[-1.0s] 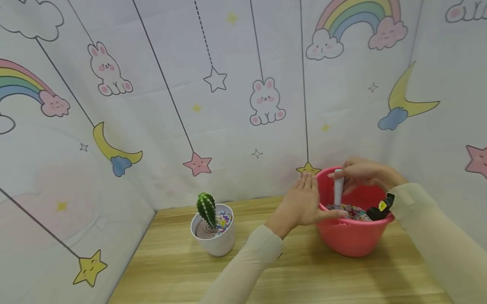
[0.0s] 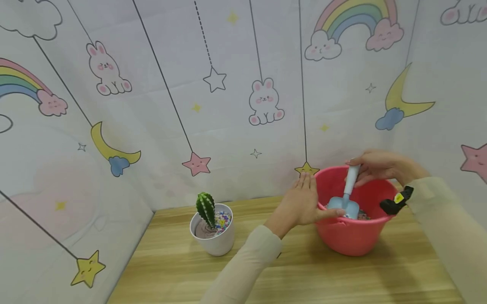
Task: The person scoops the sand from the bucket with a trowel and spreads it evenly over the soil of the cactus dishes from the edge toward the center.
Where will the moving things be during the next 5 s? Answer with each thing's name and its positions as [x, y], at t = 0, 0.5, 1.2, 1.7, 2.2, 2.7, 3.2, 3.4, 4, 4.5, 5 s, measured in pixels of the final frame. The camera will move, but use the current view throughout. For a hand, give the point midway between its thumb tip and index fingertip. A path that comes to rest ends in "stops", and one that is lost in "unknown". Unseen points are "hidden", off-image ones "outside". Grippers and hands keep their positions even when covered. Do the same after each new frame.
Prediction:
light blue trowel: [347, 193] [351, 194] [352, 183] [354, 173] [357, 167] [359, 169] [359, 172] stops
left hand: [323, 192] [323, 192] [322, 192] [322, 192] [322, 192] [322, 192] [319, 190] [316, 193] [281, 193] [240, 190] [198, 196]
right hand: [337, 170] [346, 168] [353, 160] [361, 152] [366, 146] [367, 148] stops

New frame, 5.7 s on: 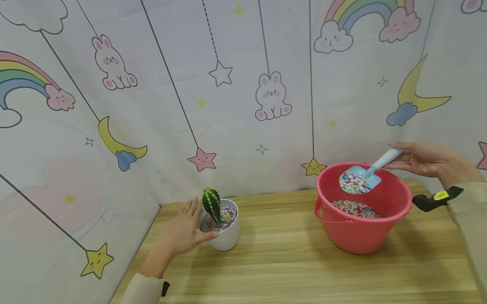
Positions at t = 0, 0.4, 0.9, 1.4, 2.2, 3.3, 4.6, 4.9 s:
light blue trowel: [371, 171] [369, 172] [368, 172] [358, 171] [319, 169] [270, 178] [247, 194] [247, 195]
right hand: [379, 147] [378, 147] [377, 148] [366, 148] [328, 147] [281, 156] [258, 171] [258, 170]

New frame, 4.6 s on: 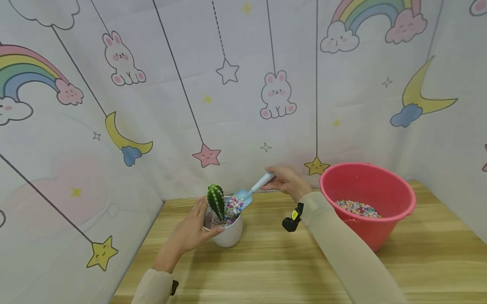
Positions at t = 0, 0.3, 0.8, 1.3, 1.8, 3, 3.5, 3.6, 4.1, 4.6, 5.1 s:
light blue trowel: [250, 192] [250, 192] [251, 192] [251, 192] [251, 191] [255, 189] [257, 188] [257, 188] [259, 187] stops
right hand: [262, 169] [262, 168] [262, 168] [262, 168] [262, 167] [264, 164] [266, 164] stops

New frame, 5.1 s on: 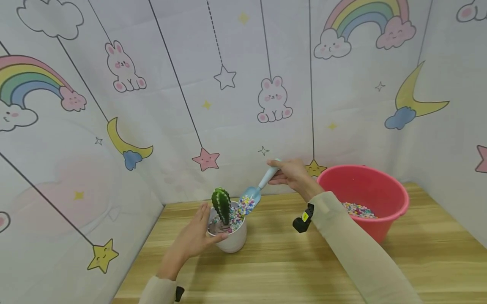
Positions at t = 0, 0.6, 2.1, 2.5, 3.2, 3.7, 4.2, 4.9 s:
light blue trowel: [259, 188] [259, 190] [253, 188] [255, 183] [274, 171] [321, 162] [352, 162] [352, 167]
left hand: [215, 218] [216, 219] [216, 219] [216, 219] [210, 211] [225, 205] [284, 200] [320, 194]
right hand: [265, 165] [265, 166] [255, 164] [259, 158] [283, 142] [336, 128] [354, 132] [339, 146]

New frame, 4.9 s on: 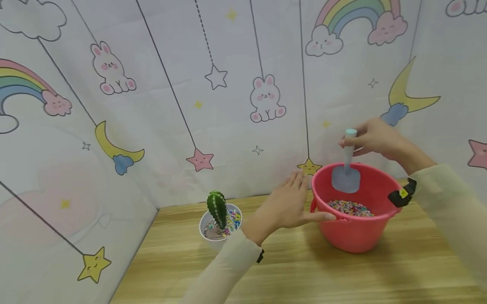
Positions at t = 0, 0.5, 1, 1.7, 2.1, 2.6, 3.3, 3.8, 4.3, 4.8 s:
light blue trowel: [347, 165] [342, 168] [340, 173] [339, 179] [340, 183] [334, 188] [339, 194] [342, 194] [344, 192] [348, 188]
left hand: [316, 193] [324, 190] stops
right hand: [334, 144] [327, 151] [325, 160] [326, 166] [327, 170] [326, 170] [327, 180] [330, 180] [333, 171] [346, 162]

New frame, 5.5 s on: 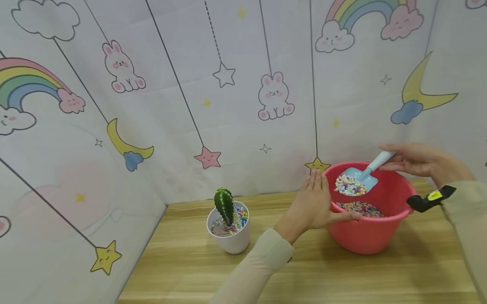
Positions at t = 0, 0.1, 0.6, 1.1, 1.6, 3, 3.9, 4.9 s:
light blue trowel: [367, 172] [367, 171] [369, 165] [367, 163] [363, 161] [309, 164] [268, 184] [259, 194]
left hand: [336, 192] [336, 192] [336, 192] [336, 191] [327, 190] [208, 187] [216, 213] [220, 217]
right hand: [370, 150] [372, 149] [377, 144] [376, 143] [370, 140] [316, 143] [277, 163] [267, 172]

